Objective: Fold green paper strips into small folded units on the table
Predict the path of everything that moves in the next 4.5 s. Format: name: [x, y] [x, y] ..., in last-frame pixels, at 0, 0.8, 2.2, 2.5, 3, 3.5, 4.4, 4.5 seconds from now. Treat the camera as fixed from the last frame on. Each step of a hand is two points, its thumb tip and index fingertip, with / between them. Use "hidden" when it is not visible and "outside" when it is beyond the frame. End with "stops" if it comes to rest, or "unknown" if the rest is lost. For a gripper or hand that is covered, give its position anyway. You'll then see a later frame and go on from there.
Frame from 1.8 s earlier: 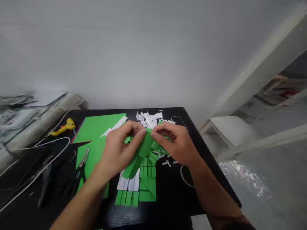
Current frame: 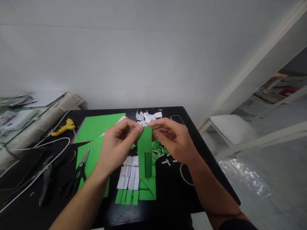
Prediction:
long green paper strip: [145, 151] [148, 145] [149, 153] [150, 152] [136, 150] [129, 144] [130, 144] [134, 146]
small folded green paper unit: [153, 157] [153, 157] [153, 157] [153, 157] [153, 157] [153, 157] [150, 122] [152, 121]
left hand: [141, 126]/[141, 132] [144, 130]/[143, 132] [140, 127]/[147, 129] [143, 129]/[147, 126] [134, 123]/[134, 120] [131, 123]/[130, 118] [138, 125]/[132, 118] [139, 125]/[134, 118]
right hand: [153, 132]/[147, 126] [148, 131]/[153, 130] [158, 128]/[150, 128] [157, 128]/[151, 127] [147, 141]/[146, 137] [154, 163]/[149, 155] [150, 121]/[152, 118] [151, 123]/[152, 117]

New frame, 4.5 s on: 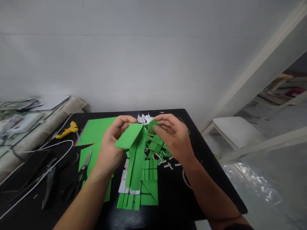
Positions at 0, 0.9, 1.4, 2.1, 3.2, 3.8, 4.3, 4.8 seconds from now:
long green paper strip: [135, 150] [150, 151] [152, 149] [152, 151] [145, 150] [143, 147] [144, 145] [141, 147]
left hand: [140, 129]/[136, 122] [145, 139]/[145, 138] [143, 140]/[147, 141] [141, 143]/[147, 142] [141, 136]/[141, 132] [142, 129]/[136, 125] [144, 132]/[140, 125] [150, 134]/[144, 127]
right hand: [152, 127]/[153, 121] [154, 130]/[154, 129] [156, 130]/[158, 129] [156, 130]/[159, 127] [153, 132]/[149, 126] [151, 133]/[151, 128] [151, 133]/[149, 130] [150, 140]/[151, 134]

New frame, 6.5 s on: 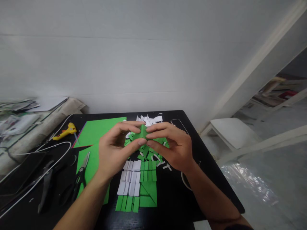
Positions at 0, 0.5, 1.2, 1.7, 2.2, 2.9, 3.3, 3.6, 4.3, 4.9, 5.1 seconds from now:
long green paper strip: [143, 135] [146, 142] [150, 148] [153, 150] [153, 155] [156, 161] [152, 150] [150, 141] [144, 128] [145, 140] [145, 141]
small folded green paper unit: hidden [145, 132] [148, 133] [150, 133] hidden hidden hidden hidden [158, 139] [157, 147] [156, 149]
left hand: [145, 139]/[140, 133] [139, 133]/[139, 126] [143, 133]/[143, 131] [145, 142]/[147, 134] [141, 139]/[147, 134] [150, 139]/[145, 136] [150, 139]/[145, 134] [147, 135]/[144, 132] [141, 129]/[139, 133] [141, 133]/[141, 137] [141, 132]/[140, 140]
right hand: [147, 142]/[146, 140] [149, 138]/[152, 135] [149, 140]/[152, 134] [149, 141]/[154, 133] [147, 139]/[149, 132] [152, 135]/[151, 132] [151, 135]/[153, 129] [152, 133]/[153, 130] [155, 130]/[154, 129] [156, 144]/[153, 145] [156, 128]/[154, 127]

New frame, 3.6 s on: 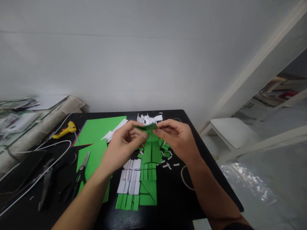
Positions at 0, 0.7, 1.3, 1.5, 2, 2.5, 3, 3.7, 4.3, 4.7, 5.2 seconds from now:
long green paper strip: [151, 139] [145, 127] [146, 138] [146, 140] [152, 129] [151, 130] [151, 132] [152, 148] [151, 147] [155, 144] [155, 147]
small folded green paper unit: hidden [159, 137] [157, 145] [157, 147] hidden hidden hidden hidden hidden hidden hidden
left hand: [148, 134]/[145, 131] [142, 127]/[139, 131] [141, 131]/[141, 136] [142, 131]/[140, 138] [147, 134]/[142, 129] [147, 136]/[146, 130] [146, 136]/[149, 132] [144, 135]/[146, 134] [145, 131]/[145, 132] [149, 134]/[146, 134] [151, 136]/[149, 139]
right hand: [153, 132]/[154, 128] [155, 129]/[154, 127] [156, 143]/[153, 144] [156, 126]/[154, 125] [153, 130]/[161, 130] [152, 135]/[153, 130] [151, 134]/[151, 129] [151, 134]/[151, 135] [151, 135]/[152, 132] [154, 129]/[156, 128] [151, 132]/[151, 127]

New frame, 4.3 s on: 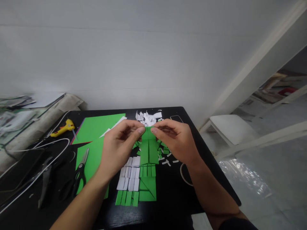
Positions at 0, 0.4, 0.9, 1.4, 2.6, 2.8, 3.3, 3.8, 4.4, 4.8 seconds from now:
long green paper strip: [149, 144] [154, 142] [154, 144] [155, 146] [148, 145] [146, 144] [147, 144] [155, 148] stops
left hand: [143, 128]/[143, 129] [148, 131]/[145, 131] [149, 133]/[147, 137] [150, 135]/[147, 139] [147, 133]/[144, 138] [148, 132]/[141, 139] [147, 129]/[144, 136] [149, 134]/[147, 140] [151, 137]/[150, 140] [148, 135]/[148, 139]
right hand: [149, 133]/[151, 129] [153, 126]/[155, 125] [149, 130]/[150, 125] [150, 129]/[150, 129] [158, 124]/[151, 120] [156, 128]/[150, 124] [154, 129]/[151, 124] [151, 131]/[153, 131] [149, 133]/[150, 134] [149, 130]/[151, 130]

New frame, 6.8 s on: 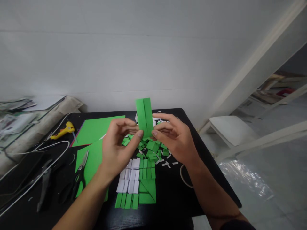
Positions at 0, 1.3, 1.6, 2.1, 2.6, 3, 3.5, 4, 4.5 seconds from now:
long green paper strip: [145, 119] [147, 135] [148, 133] [148, 130] [146, 131] [147, 133] [147, 138] [145, 136] [148, 134]
left hand: [140, 132]/[135, 125] [141, 134]/[142, 127] [140, 134]/[144, 128] [143, 134]/[145, 128] [143, 132]/[145, 130] [142, 132]/[144, 129] [145, 132]/[146, 128] [140, 127]/[138, 125] [143, 130]/[142, 127]
right hand: [152, 131]/[151, 116] [148, 136]/[150, 126] [150, 133]/[151, 127] [149, 133]/[149, 129] [148, 133]/[148, 126] [149, 131]/[147, 131] [149, 131]/[148, 128] [145, 138]/[148, 124] [150, 131]/[147, 127]

